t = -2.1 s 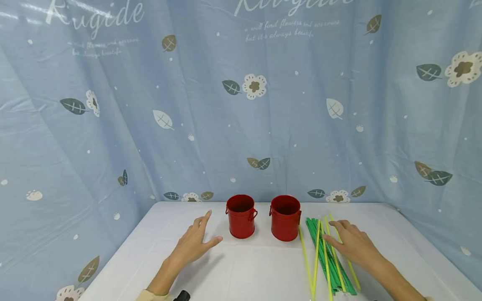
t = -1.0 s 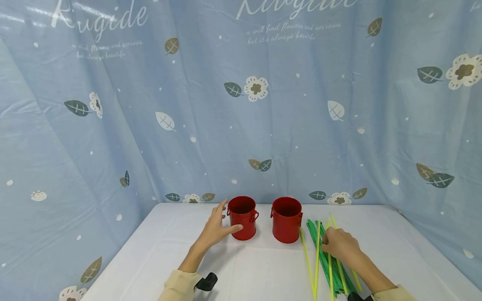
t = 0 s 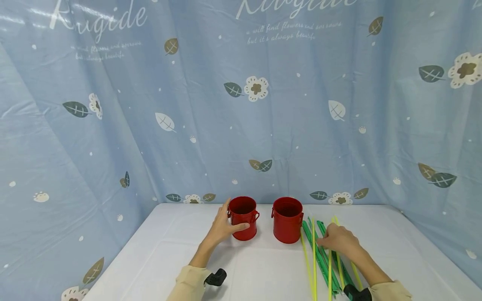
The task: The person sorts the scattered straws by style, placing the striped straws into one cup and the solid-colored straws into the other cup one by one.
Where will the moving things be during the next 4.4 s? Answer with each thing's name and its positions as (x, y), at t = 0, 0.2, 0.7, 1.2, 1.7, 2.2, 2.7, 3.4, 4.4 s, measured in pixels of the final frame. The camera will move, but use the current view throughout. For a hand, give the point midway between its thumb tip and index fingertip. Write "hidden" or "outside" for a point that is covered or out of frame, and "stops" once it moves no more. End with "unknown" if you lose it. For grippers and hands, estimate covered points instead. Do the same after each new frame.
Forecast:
green wrapped straw: hidden hidden (328, 248) (328, 237) (325, 227) (319, 221) (305, 207) (284, 191) (264, 176)
right hand: (324, 249) (324, 246) (325, 239) (327, 225) (325, 219) (318, 214) (305, 202) (285, 188) (263, 173)

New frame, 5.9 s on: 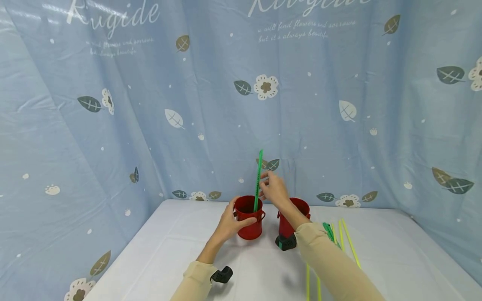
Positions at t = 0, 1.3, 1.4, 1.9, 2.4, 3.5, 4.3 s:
green wrapped straw: (258, 186) (248, 199) stops
right hand: (258, 181) (257, 188) (258, 188) (263, 193) (276, 208) (312, 218) (318, 232)

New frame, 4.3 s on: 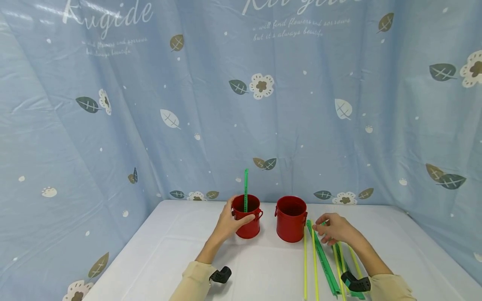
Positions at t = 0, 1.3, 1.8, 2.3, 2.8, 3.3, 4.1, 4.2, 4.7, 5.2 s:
green wrapped straw: (325, 258) (324, 258) (323, 256) (322, 253) (323, 249) (323, 249) (321, 240) (321, 238) (319, 226) (314, 221)
right hand: (315, 229) (317, 244) (317, 245) (317, 242) (320, 237) (320, 237) (320, 227) (320, 225) (316, 213) (311, 208)

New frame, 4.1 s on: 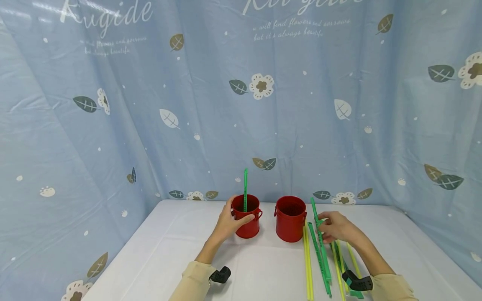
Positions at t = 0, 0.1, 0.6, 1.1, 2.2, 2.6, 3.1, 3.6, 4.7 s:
green wrapped straw: (321, 240) (321, 238) (318, 225) (313, 221) (287, 223) (276, 205) (264, 181) (259, 175) (252, 189)
right hand: (319, 226) (319, 225) (316, 212) (311, 208) (283, 205) (273, 193) (262, 176) (258, 168) (252, 183)

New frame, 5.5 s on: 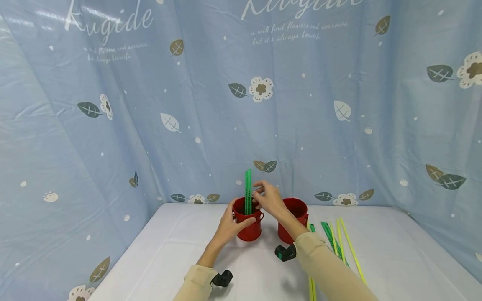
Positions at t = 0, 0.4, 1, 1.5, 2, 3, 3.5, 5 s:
right hand: (251, 190) (253, 193) (258, 199) (269, 208) (284, 213) (310, 212) (313, 222) (317, 241)

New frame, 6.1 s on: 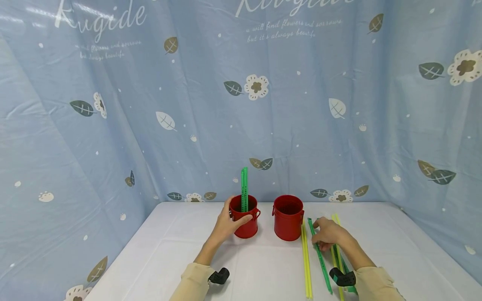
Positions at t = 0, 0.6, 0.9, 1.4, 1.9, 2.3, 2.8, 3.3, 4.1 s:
green wrapped straw: (320, 255) (321, 250) (321, 246) (321, 236) (319, 229) (317, 226) (306, 227) (292, 229) (271, 209)
right hand: (315, 237) (315, 229) (316, 225) (317, 218) (317, 210) (314, 207) (301, 208) (289, 212) (267, 193)

